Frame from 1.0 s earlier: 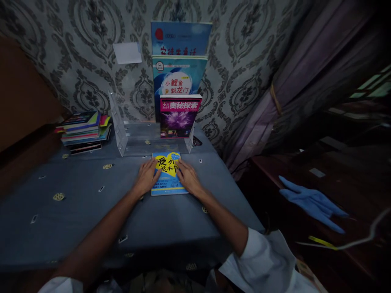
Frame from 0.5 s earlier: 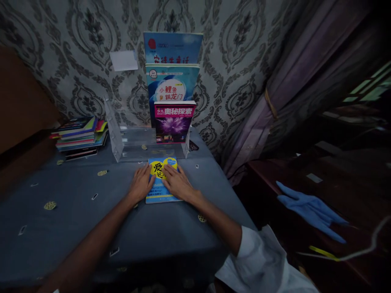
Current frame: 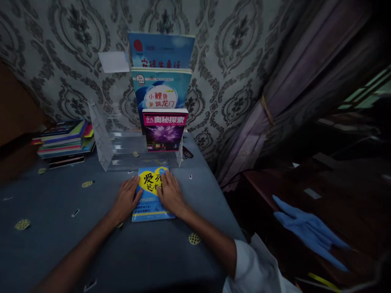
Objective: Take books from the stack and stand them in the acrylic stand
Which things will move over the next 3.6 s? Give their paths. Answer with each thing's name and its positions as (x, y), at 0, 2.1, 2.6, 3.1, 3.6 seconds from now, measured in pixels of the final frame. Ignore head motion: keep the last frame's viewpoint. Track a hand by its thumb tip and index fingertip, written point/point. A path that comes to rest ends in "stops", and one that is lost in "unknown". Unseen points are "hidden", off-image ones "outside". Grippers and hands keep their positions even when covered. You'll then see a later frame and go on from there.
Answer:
blue book with yellow heart: (153, 193) (162, 133) (164, 123) (165, 124) (164, 129)
left hand: (141, 190)/(142, 179) (144, 137)/(145, 117) (145, 130)/(146, 116) (148, 131)/(147, 121) (150, 133)/(147, 127)

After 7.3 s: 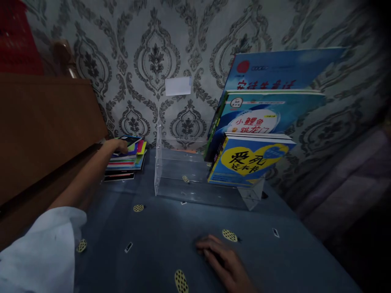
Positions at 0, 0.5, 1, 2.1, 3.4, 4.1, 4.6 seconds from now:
dark book with Earth cover: (125, 142) (120, 145) (126, 223) (200, 262) (208, 272) (209, 273) (212, 278)
left hand: (128, 154)/(127, 152) (120, 156)/(122, 155) (132, 237)/(135, 221) (191, 240)/(186, 216) (200, 242)/(196, 222) (209, 252)/(210, 224) (217, 253)/(224, 228)
right hand: (203, 247)/(194, 250) (201, 250)/(193, 252) (200, 251)/(190, 250) (218, 233)/(210, 220) (228, 245)/(217, 228) (228, 243)/(216, 228) (235, 233)/(224, 216)

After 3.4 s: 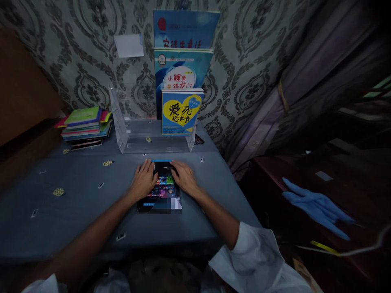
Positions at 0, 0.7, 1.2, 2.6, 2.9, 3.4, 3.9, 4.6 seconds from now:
left hand: (156, 173)/(155, 163) (160, 175)/(164, 163) (165, 174)/(172, 162) (162, 175)/(160, 161) (167, 181)/(171, 167) (170, 200)/(180, 191) (166, 218)/(179, 208) (139, 211)/(149, 190)
right hand: (172, 170)/(168, 163) (173, 169)/(167, 163) (177, 162)/(172, 155) (176, 163)/(170, 157) stops

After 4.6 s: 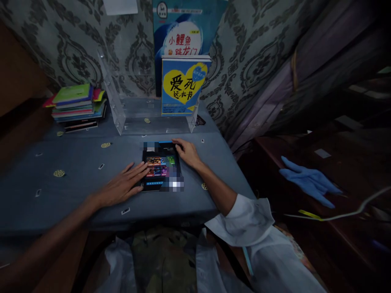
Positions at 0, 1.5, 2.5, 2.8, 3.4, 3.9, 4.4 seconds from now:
left hand: (142, 189)/(151, 170) (167, 185)/(189, 183) (153, 158)/(152, 146) (153, 158)/(152, 144) (154, 157)/(152, 144) (153, 157)/(151, 145) (154, 167)/(155, 156)
right hand: (176, 146)/(170, 140) (176, 146)/(170, 140) (157, 159)/(148, 153) (156, 156)/(150, 147) (173, 154)/(170, 146) (177, 174)/(171, 163) (176, 181)/(172, 166)

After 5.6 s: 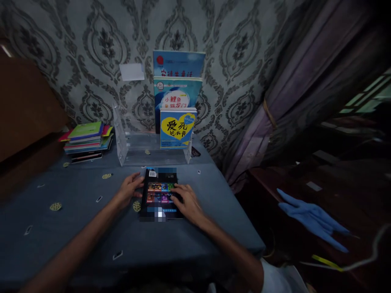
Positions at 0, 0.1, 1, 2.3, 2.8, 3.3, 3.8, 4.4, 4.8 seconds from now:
dark book with Earth cover: (160, 193) (160, 193) (167, 174) (167, 189) stops
left hand: (144, 178)/(142, 174) (147, 182)/(145, 178) (152, 179)/(155, 167) (154, 175)/(158, 171) (170, 173)/(175, 169) (176, 174)/(183, 170) (178, 193)/(186, 190) (172, 209)/(186, 208) (153, 173)/(158, 168)
right hand: (172, 197)/(168, 191) (174, 196)/(170, 190) (183, 180)/(178, 175) (182, 179)/(175, 170) (185, 177)/(183, 161) (185, 177)/(185, 160) (185, 176)/(181, 162) (178, 180)/(175, 172) (178, 180)/(174, 173)

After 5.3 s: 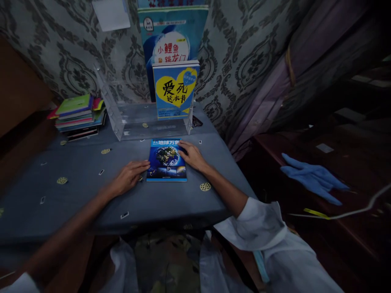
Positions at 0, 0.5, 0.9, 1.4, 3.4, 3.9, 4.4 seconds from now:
dark book with Earth cover: (167, 160) (167, 159) (167, 159) (168, 160) (169, 165) (169, 148) (181, 85)
left hand: (140, 173)/(153, 168) (151, 188)/(164, 183) (179, 189)/(191, 185) (159, 171)/(164, 164) (157, 149)/(159, 148) (153, 150)/(163, 145) (158, 90)/(162, 84)
right hand: (178, 151)/(174, 144) (177, 151)/(174, 144) (178, 151)/(175, 144) (178, 151)/(175, 144) (178, 158)/(177, 147) (190, 145)/(189, 148) (201, 84)/(195, 83)

